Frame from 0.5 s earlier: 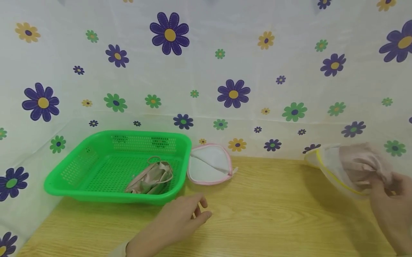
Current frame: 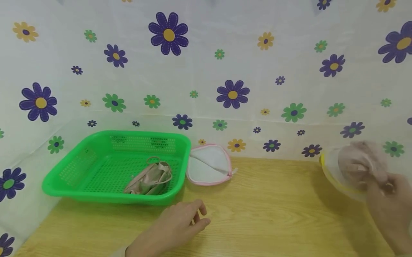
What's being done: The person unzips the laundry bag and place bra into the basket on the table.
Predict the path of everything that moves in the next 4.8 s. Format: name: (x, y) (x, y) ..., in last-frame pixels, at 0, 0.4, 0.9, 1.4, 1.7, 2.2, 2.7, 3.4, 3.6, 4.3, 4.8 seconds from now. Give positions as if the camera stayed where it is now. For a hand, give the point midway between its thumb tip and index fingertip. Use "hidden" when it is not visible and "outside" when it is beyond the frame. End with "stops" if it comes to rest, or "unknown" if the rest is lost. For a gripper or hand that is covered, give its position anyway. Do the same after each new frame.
dusty pink bra: hidden (366, 164) (352, 170) (347, 166) (337, 159) (313, 153) (289, 155) (263, 151) (254, 150) (222, 148) (199, 144)
left hand: (202, 213) (199, 213) (180, 204) (134, 193) (124, 194) stops

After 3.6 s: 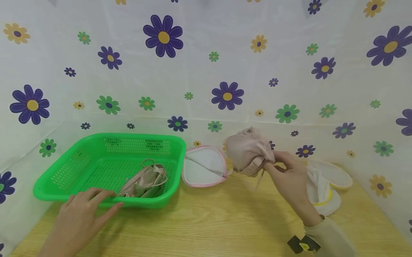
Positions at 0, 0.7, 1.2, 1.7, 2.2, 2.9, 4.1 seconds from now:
dusty pink bra: (248, 151) (218, 149) (194, 145) (173, 133) (149, 176) (143, 176) (145, 176)
right hand: (256, 156) (226, 153) (204, 149) (184, 140) (163, 166) (158, 183) (286, 192)

